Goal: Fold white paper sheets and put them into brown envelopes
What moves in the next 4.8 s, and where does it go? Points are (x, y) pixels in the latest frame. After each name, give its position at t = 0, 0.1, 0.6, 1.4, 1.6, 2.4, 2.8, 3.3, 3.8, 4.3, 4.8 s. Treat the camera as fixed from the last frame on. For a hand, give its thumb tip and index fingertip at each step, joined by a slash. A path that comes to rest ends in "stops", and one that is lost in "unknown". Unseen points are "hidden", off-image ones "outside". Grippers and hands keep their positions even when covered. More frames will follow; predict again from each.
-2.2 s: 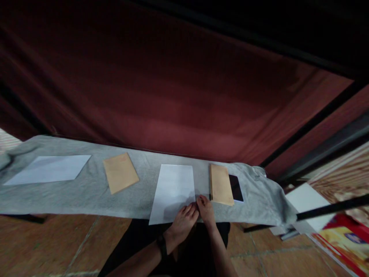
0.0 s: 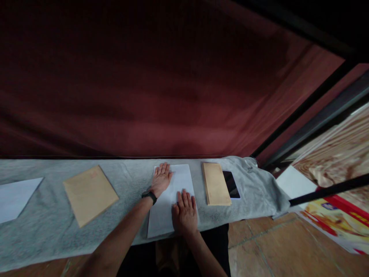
left hand: (171, 175)/(171, 166) (173, 183)/(174, 174) (174, 191)/(174, 180) (173, 192)/(171, 180) (164, 196)/(160, 184) (171, 230)/(176, 214) (162, 223)/(177, 213) (173, 222)/(174, 205) (163, 217)/(160, 201) (179, 190)/(177, 179) (180, 182)/(180, 173)
right hand: (177, 207)/(178, 194) (180, 202)/(180, 192) (175, 174)/(178, 166) (181, 204)/(187, 192) (182, 204)/(188, 192) (182, 203)/(188, 191) (186, 199)/(190, 189) (178, 205)/(180, 193) (185, 205)/(189, 193) stops

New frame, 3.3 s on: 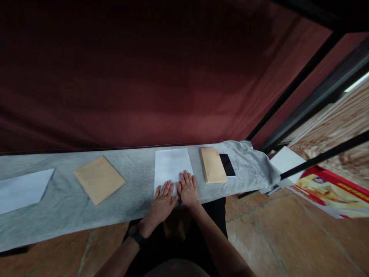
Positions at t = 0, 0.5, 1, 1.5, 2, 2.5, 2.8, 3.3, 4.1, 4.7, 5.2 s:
left hand: (175, 197)/(175, 185) (166, 194)/(163, 182) (179, 172)/(176, 163) (180, 165)/(179, 158) (163, 162)/(160, 155) (162, 199)/(161, 189) (160, 203)/(164, 194) (158, 198)/(163, 196) (155, 175)/(155, 169) (158, 183)/(154, 170) (173, 176)/(174, 167)
right hand: (179, 184)/(181, 174) (185, 184)/(188, 174) (185, 184)/(189, 174) (185, 184)/(189, 173) (185, 184)/(189, 173) (185, 184)/(189, 174) (186, 184)/(189, 175) (196, 186)/(190, 179) unknown

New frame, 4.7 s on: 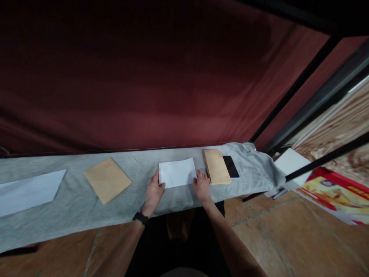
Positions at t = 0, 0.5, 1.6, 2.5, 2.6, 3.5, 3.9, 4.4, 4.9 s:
left hand: (163, 184)/(159, 171) (177, 177)/(178, 168) (170, 174)/(167, 165) (188, 175)/(185, 168) (185, 174)/(182, 167) (179, 172)/(179, 164) (180, 178)/(179, 169) (166, 184)/(162, 177) (167, 178)/(165, 172)
right hand: (197, 179)/(197, 172) (179, 172)/(178, 167) (186, 169)/(190, 161) (188, 182)/(188, 172) (188, 181)/(188, 171) (187, 181)/(189, 171) (187, 181)/(189, 171) (187, 180)/(189, 171) (181, 187)/(183, 174)

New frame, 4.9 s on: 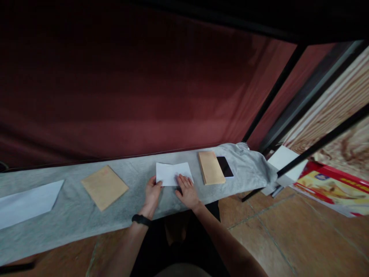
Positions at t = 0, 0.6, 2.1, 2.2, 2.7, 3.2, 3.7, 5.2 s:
white paper sheet: (174, 174) (175, 172) (172, 180) stops
right hand: (177, 189)/(178, 177) (185, 176)/(182, 173) (190, 178)/(191, 174) (191, 179)/(191, 176) (179, 181)/(179, 175) (180, 185)/(182, 175) (180, 183)/(182, 174) (182, 194)/(184, 183)

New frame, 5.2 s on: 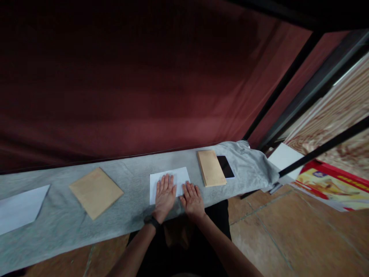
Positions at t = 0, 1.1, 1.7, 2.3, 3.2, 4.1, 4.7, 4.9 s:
white paper sheet: (170, 185) (170, 184) (169, 184) (173, 168) (177, 189) (178, 188) (180, 189) (180, 185)
left hand: (174, 187)/(171, 177) (174, 175)/(175, 168) (164, 174)/(163, 174) (154, 167)/(157, 168) (185, 191)/(189, 182) (161, 198)/(169, 189) (165, 197)/(170, 194) (167, 194)/(168, 194)
right hand: (181, 198)/(183, 185) (183, 197)/(186, 185) (185, 197)/(187, 185) (188, 174)/(184, 171) (193, 203)/(184, 199) (194, 203)/(184, 196) (195, 198)/(189, 193) (193, 194)/(191, 193)

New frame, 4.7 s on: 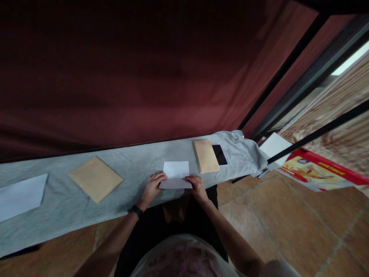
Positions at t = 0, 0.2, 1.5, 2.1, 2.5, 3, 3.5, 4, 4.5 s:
white paper sheet: (176, 175) (176, 172) (176, 163) (173, 173) stops
left hand: (162, 183)/(167, 181) (164, 181)/(165, 180) (164, 168)/(163, 171) (166, 171)/(163, 171) (165, 172)/(162, 172) (175, 172)/(175, 165) (169, 170)/(170, 161) (159, 192)/(166, 181) (156, 187)/(166, 181)
right hand: (190, 184)/(185, 179) (188, 180)/(186, 179) (187, 174)/(188, 169) (188, 171)/(186, 168) (189, 184)/(183, 175) (183, 190)/(179, 178) (184, 191)/(179, 178) (184, 191)/(179, 179) (186, 187)/(179, 180)

